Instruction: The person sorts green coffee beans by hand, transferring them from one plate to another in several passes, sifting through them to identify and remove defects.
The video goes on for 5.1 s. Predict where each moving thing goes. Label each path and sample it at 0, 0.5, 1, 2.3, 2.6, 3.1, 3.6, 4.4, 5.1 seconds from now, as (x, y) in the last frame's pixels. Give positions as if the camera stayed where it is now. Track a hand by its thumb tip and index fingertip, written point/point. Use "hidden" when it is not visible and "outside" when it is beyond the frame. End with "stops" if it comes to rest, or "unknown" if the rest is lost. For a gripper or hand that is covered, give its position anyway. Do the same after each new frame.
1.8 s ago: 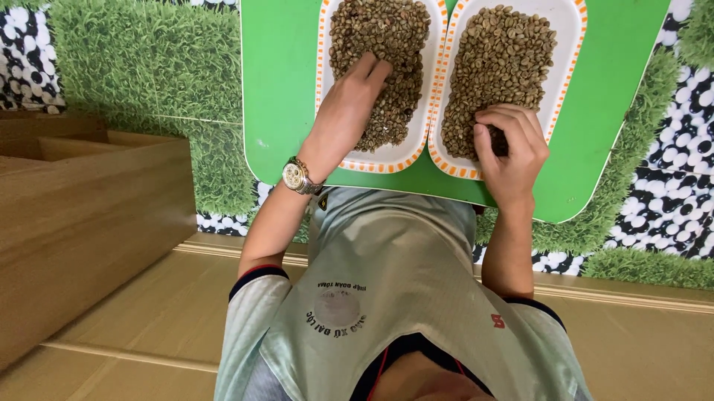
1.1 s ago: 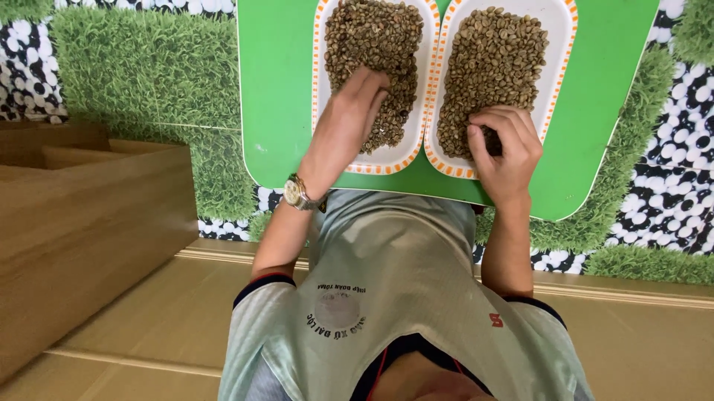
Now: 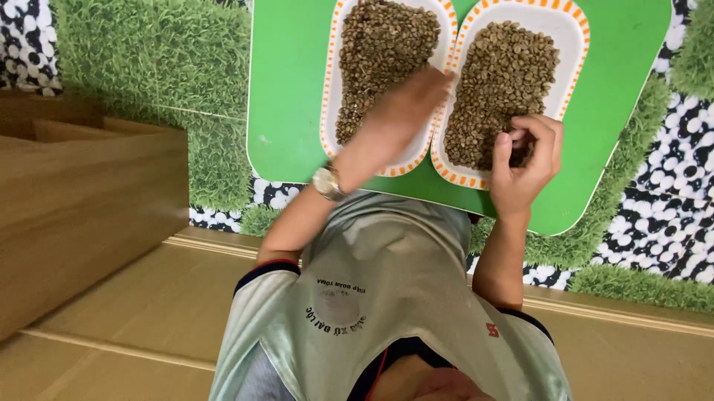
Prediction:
left hand: (436, 106)/(452, 77) (367, 66)/(367, 52) (370, 61)/(372, 53) (489, 147)/(507, 125) (432, 137)/(440, 128) (377, 109)/(384, 94) (400, 113)/(398, 77) (399, 108)/(394, 78) (394, 108)/(397, 88)
right hand: (504, 131)/(515, 122) (497, 130)/(510, 122) (495, 132)/(504, 125) (508, 127)/(512, 122) (464, 118)/(473, 106) (419, 103)/(415, 79) (419, 110)/(410, 83) (414, 104)/(407, 81) (416, 100)/(409, 82)

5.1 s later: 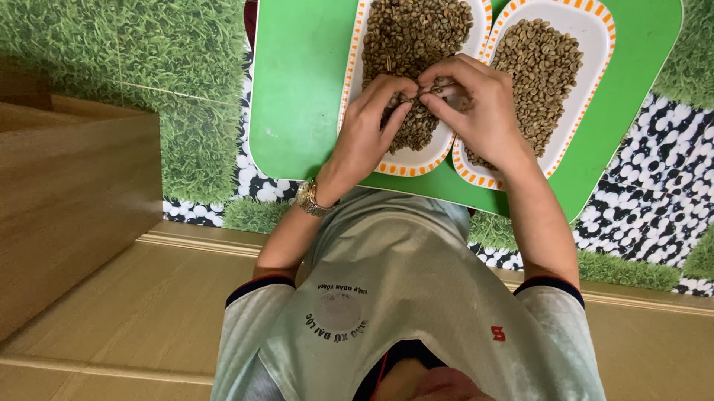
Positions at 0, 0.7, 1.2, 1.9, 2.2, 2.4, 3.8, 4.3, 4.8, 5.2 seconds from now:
left hand: (407, 108)/(413, 87) (394, 101)/(404, 83) (384, 115)/(393, 89) (388, 108)/(391, 93) (387, 107)/(391, 94) (385, 108)/(390, 93) (377, 109)/(385, 90) (387, 99)/(392, 104) (457, 125)/(465, 125) (477, 135)/(482, 127)
right hand: (430, 100)/(425, 80) (427, 106)/(420, 86) (430, 107)/(425, 86) (426, 104)/(419, 86) (424, 101)/(417, 87) (421, 99)/(417, 87) (466, 121)/(471, 113) (505, 126)/(507, 125) (513, 127)/(515, 124) (521, 133)/(513, 129)

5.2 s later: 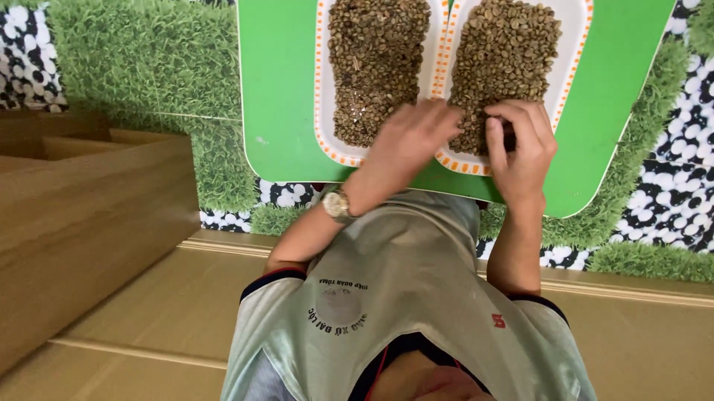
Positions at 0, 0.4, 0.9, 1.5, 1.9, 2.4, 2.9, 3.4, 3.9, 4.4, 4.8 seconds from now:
left hand: (452, 121)/(456, 113) (364, 83)/(365, 67) (365, 81)/(364, 73) (363, 85)/(364, 78) (458, 127)/(466, 127) (370, 83)/(365, 69) (367, 90)/(361, 59) (377, 87)/(374, 45) (381, 92)/(372, 45) (370, 85)/(368, 45) (369, 84)/(373, 46)
right hand: (493, 114)/(487, 112) (476, 122)/(480, 115) (474, 122)/(477, 117) (473, 123)/(477, 118) (474, 120)/(473, 119) (468, 122)/(471, 115) (418, 49)/(411, 11) (413, 75)/(394, 46) (398, 76)/(387, 53) (399, 76)/(388, 53) (395, 77)/(382, 54)

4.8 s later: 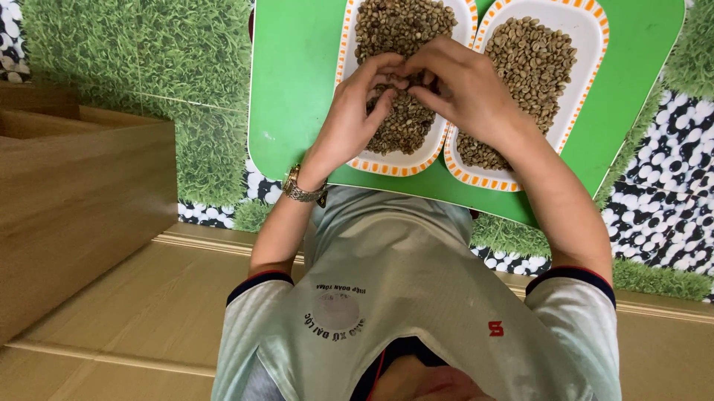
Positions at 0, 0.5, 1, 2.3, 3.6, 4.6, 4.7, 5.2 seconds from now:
handful of green coffee beans: (399, 82) (396, 87) (398, 88) (505, 137) hidden hidden hidden hidden
left hand: (391, 96)/(400, 60) (384, 94)/(397, 53) (386, 101)/(397, 53) (483, 155)/(522, 97) (501, 143)/(505, 84) (403, 79)/(413, 60) (405, 80)/(414, 62) (405, 77)/(412, 67)
right hand: (417, 91)/(408, 69) (415, 84)/(412, 74) (414, 81)/(408, 68) (531, 137)/(539, 130) (512, 133)/(525, 127) (493, 136)/(501, 134) stops

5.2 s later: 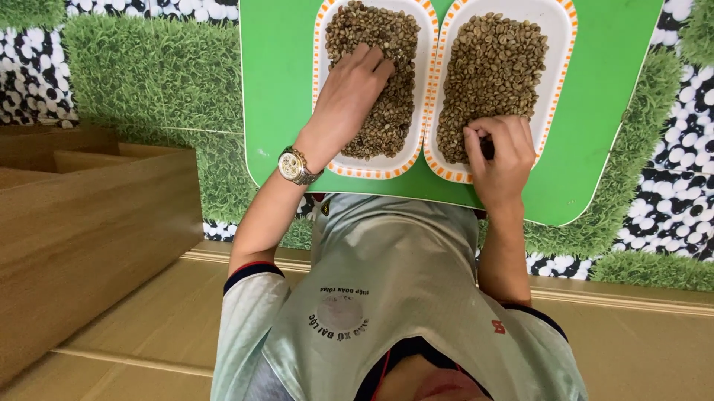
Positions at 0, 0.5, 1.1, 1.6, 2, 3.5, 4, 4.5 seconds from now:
left hand: (378, 81)/(384, 72) (414, 99)/(418, 100) (458, 127)/(488, 117) (376, 49)/(366, 15) (389, 48)/(379, 19) (366, 115)/(373, 95) (366, 112)/(369, 95) (367, 111)/(367, 99)
right hand: (469, 129)/(475, 128) (465, 132)/(475, 124) (474, 123)/(490, 108) (471, 130)/(494, 106) (471, 130)/(492, 107) (469, 132)/(487, 109) (469, 132)/(486, 111) (468, 132)/(482, 116)

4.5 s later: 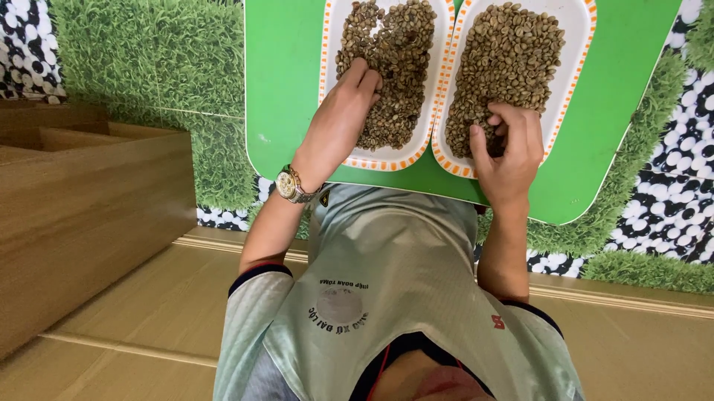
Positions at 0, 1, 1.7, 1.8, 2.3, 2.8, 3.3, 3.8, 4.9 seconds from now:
left hand: (374, 98)/(376, 86) (408, 93)/(410, 88) (477, 91)/(495, 79) (478, 91)/(501, 80) (457, 95)/(475, 76) (361, 86)/(369, 61) (360, 88)/(369, 72) (366, 88)/(372, 72) (399, 88)/(404, 82)

